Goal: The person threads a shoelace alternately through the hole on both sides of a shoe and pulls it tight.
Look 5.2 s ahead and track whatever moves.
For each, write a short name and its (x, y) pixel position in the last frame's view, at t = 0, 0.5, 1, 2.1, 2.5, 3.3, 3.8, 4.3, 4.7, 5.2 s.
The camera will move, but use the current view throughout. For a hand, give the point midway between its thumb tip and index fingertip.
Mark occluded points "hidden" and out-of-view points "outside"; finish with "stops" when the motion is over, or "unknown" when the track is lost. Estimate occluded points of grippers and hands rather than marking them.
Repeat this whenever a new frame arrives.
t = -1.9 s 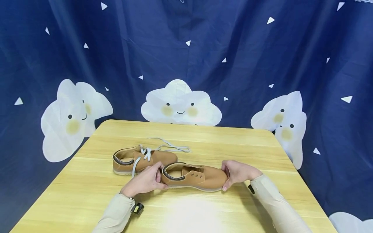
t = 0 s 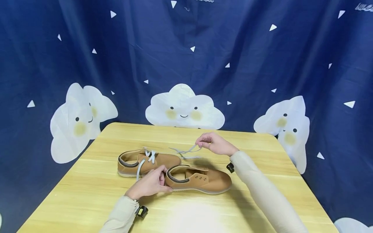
light gray shoelace: (186, 153) (210, 155) (202, 161) (222, 161) (219, 177) (218, 182) (213, 190) (215, 197) (212, 198) (210, 198)
left hand: (169, 185) (169, 164) (196, 148) (183, 158) (197, 166) (197, 173) (201, 175) (202, 167) (205, 170) (207, 171)
right hand: (196, 146) (201, 131) (196, 140) (228, 158) (224, 173) (209, 178) (204, 182) (209, 188) stops

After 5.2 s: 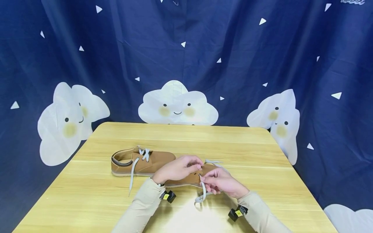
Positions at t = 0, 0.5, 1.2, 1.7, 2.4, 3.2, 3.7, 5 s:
light gray shoelace: (204, 193) (201, 192) (198, 184) (198, 181) (199, 183) (200, 183) stops
left hand: (201, 167) (202, 168) (202, 163) (198, 162) (196, 163) (200, 165) (199, 158) (195, 163)
right hand: (201, 185) (201, 183) (199, 168) (203, 159) (203, 173) (200, 171) (201, 161) (198, 155)

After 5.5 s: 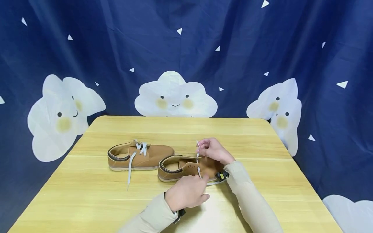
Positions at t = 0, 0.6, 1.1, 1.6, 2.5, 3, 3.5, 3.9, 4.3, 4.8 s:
light gray shoelace: (199, 170) (199, 168) (199, 163) (197, 158) (200, 171) (200, 171) (196, 171) (197, 169) (196, 167) (197, 164)
left hand: (206, 191) (206, 189) (204, 187) (205, 177) (212, 195) (210, 195) (196, 159) (185, 163) stops
right hand: (196, 149) (197, 142) (196, 139) (194, 145) (195, 149) (195, 144) (196, 137) (199, 133) (202, 128) (208, 124)

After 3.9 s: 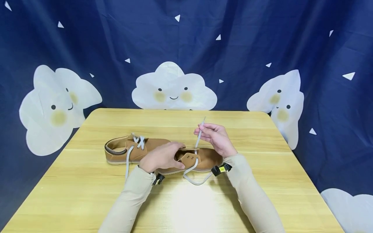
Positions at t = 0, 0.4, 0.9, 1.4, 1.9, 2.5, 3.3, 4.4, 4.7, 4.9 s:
light gray shoelace: (195, 164) (195, 162) (196, 160) (196, 159) (197, 158) (204, 146) (200, 165) (201, 168) stops
left hand: (184, 158) (184, 158) (184, 160) (184, 158) (191, 154) (207, 169) (210, 196) (186, 162) stops
right hand: (198, 127) (201, 123) (207, 119) (216, 122) (216, 117) (214, 117) (212, 117) (209, 132) (201, 144) (200, 150)

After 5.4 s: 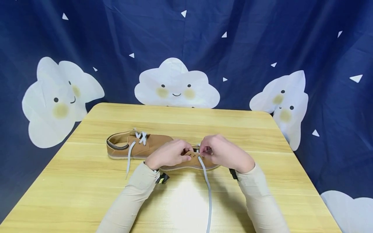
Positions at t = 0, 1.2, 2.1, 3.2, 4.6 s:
left hand: (189, 160) (192, 158) (191, 159) (192, 159) (189, 137)
right hand: (202, 156) (202, 160) (201, 162) (202, 159) (214, 163)

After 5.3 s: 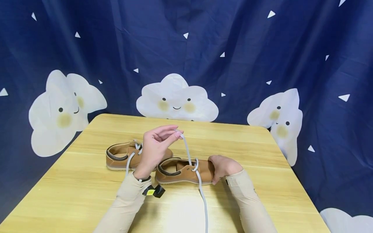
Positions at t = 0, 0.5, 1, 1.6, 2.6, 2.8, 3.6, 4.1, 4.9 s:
light gray shoelace: (198, 173) (197, 172) (198, 174) (199, 177) (205, 184) (206, 181) (195, 159) (197, 159) (202, 168)
left hand: (178, 131) (162, 123) (159, 140) (172, 141) (192, 155) (195, 162) (196, 159) (197, 156) (187, 164)
right hand: (211, 177) (211, 176) (211, 176) (203, 182) (197, 170) (196, 169) (192, 150) stops

